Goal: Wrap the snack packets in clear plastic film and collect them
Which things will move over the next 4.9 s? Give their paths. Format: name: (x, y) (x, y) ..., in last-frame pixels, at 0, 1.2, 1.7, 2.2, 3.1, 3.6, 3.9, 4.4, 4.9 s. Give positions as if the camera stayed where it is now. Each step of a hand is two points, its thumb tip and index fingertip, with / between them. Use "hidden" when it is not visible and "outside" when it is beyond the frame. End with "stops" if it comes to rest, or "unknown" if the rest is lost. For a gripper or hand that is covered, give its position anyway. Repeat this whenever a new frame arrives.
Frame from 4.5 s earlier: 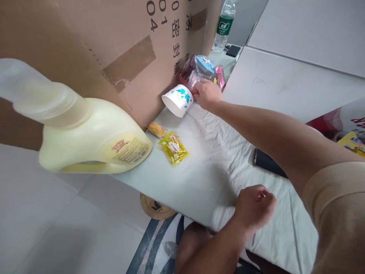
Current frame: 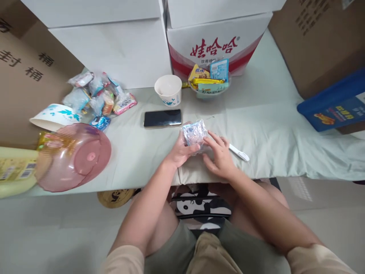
blue snack packet: (194, 133) (176, 137) (180, 136) (184, 133) (186, 137) (198, 146) stops
clear plastic film sheet: (194, 132) (178, 136) (181, 136) (185, 133) (187, 136) (186, 143) (191, 143) (188, 145) (198, 148)
white utility knife: (238, 152) (205, 139) (199, 135) (197, 136) (227, 136) (233, 135) stops
left hand: (202, 147)/(194, 124) (173, 136)/(164, 133) (185, 145)/(186, 136) (188, 142)/(190, 137) (184, 143)/(182, 132) (168, 137)/(162, 132) (163, 136)/(164, 132) (158, 129)/(154, 142) (180, 149)/(177, 150)
right hand: (205, 154)/(198, 139) (204, 143)/(203, 142) (198, 139)/(195, 139) (199, 138)/(195, 135) (231, 140)/(228, 136) (218, 143)/(211, 143) (232, 137)/(226, 131) (206, 174)/(200, 166) (216, 148)/(213, 143)

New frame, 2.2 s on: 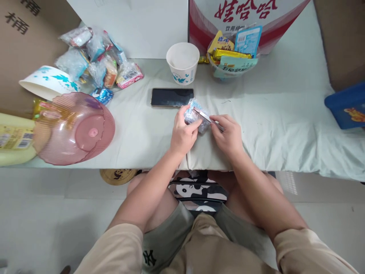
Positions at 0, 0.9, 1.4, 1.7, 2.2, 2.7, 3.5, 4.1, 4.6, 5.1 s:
blue snack packet: (197, 115) (199, 120) (211, 131) (211, 130) (213, 132) (213, 132) (227, 135) (268, 24) (239, 41) (249, 41)
clear plastic film sheet: (197, 116) (199, 119) (198, 126) (202, 126) (199, 129) (210, 133) (202, 133) (204, 134) (204, 130) (197, 129)
white utility knife: (210, 120) (241, 123) (247, 123) stops
left hand: (199, 126)/(202, 121) (195, 126)/(194, 114) (178, 118)/(172, 112) (173, 116)/(174, 111) (169, 107)/(163, 122) (189, 133)/(186, 133) (182, 118)/(183, 120) (176, 114)/(176, 116) (176, 113)/(176, 119) (176, 121)/(169, 113)
right hand: (212, 122)/(207, 119) (246, 128)/(242, 124) (232, 129)/(224, 129) (252, 123)/(246, 117) (216, 161)/(209, 152) (230, 135)/(226, 129) (220, 137)/(217, 126) (267, 36)/(272, 23) (234, 30)/(230, 50) (219, 147)/(214, 132)

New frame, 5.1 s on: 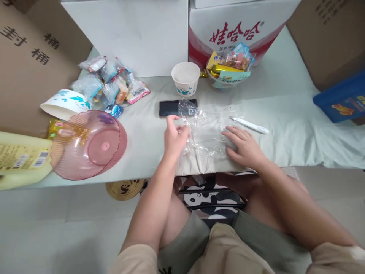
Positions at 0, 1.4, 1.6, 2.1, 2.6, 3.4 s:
clear plastic film sheet: (205, 133) (200, 143) (205, 151) (208, 147) (208, 145) (220, 169)
left hand: (186, 127)/(178, 120) (167, 132)/(166, 126) (180, 135)/(181, 132) (182, 143)/(184, 140) (180, 119)/(176, 123) (202, 130)/(199, 129)
right hand: (228, 148)/(220, 134) (216, 177)/(214, 176) (225, 158)/(220, 156) (232, 142)/(228, 143) (238, 140)/(241, 125) (225, 158)/(223, 158)

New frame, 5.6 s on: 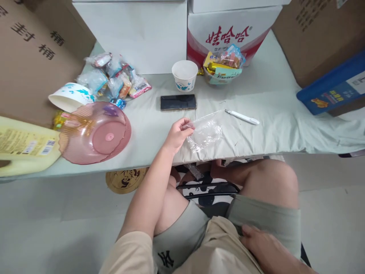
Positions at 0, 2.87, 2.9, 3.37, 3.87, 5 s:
clear plastic film sheet: (206, 134) (205, 140) (204, 140) (203, 138) (205, 141) (229, 115)
left hand: (194, 131)/(191, 127) (193, 138)/(190, 132) (193, 138)/(190, 132) (191, 135)/(187, 131) (195, 128)/(191, 123) (202, 112)/(195, 111)

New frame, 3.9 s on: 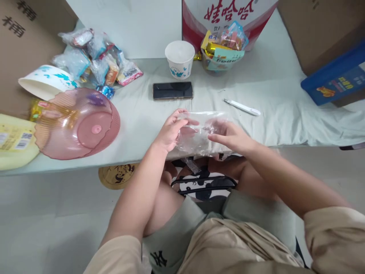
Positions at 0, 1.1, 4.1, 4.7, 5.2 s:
clear plastic film sheet: (201, 133) (227, 106) hidden hidden hidden
white paper cup with blue pattern: (180, 59) (180, 59) (174, 66) (164, 64) (164, 64)
left hand: (190, 119)/(186, 114) (198, 102)/(190, 101) (196, 100)/(195, 104) (200, 99)/(199, 104) (193, 100)/(192, 105)
right hand: (207, 134)/(207, 129) (235, 106)/(240, 110) (165, 82)/(173, 75) (168, 63)/(170, 64) unknown

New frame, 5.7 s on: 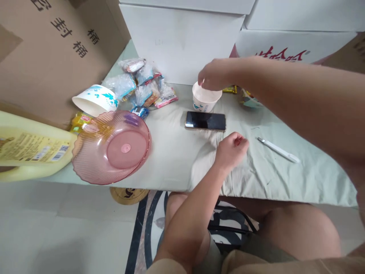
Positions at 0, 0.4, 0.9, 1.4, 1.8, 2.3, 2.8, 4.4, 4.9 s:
pink translucent plastic bowl: (112, 148) (112, 148) (112, 148) (112, 148) (112, 148) (112, 148) (112, 148) (250, 103) (246, 102)
clear bowl of snack packets: (251, 99) (251, 99) (275, 92) (343, 100) (346, 90) (336, 59) stops
left hand: (245, 142)/(243, 146) (245, 143)/(244, 148) (253, 155)/(248, 160) (257, 152)/(258, 155) (314, 127)/(312, 124) (306, 129)/(304, 129) (248, 160)/(246, 161) (239, 163)/(237, 170) (240, 163)/(239, 161)
right hand: (202, 80)/(206, 79) (282, 126)/(272, 118) (273, 110)/(268, 110) (323, 132)/(316, 125) (312, 117)/(312, 109) (294, 114)/(293, 106) (281, 142)/(275, 143) (262, 117)/(259, 119) (210, 130)/(205, 128)

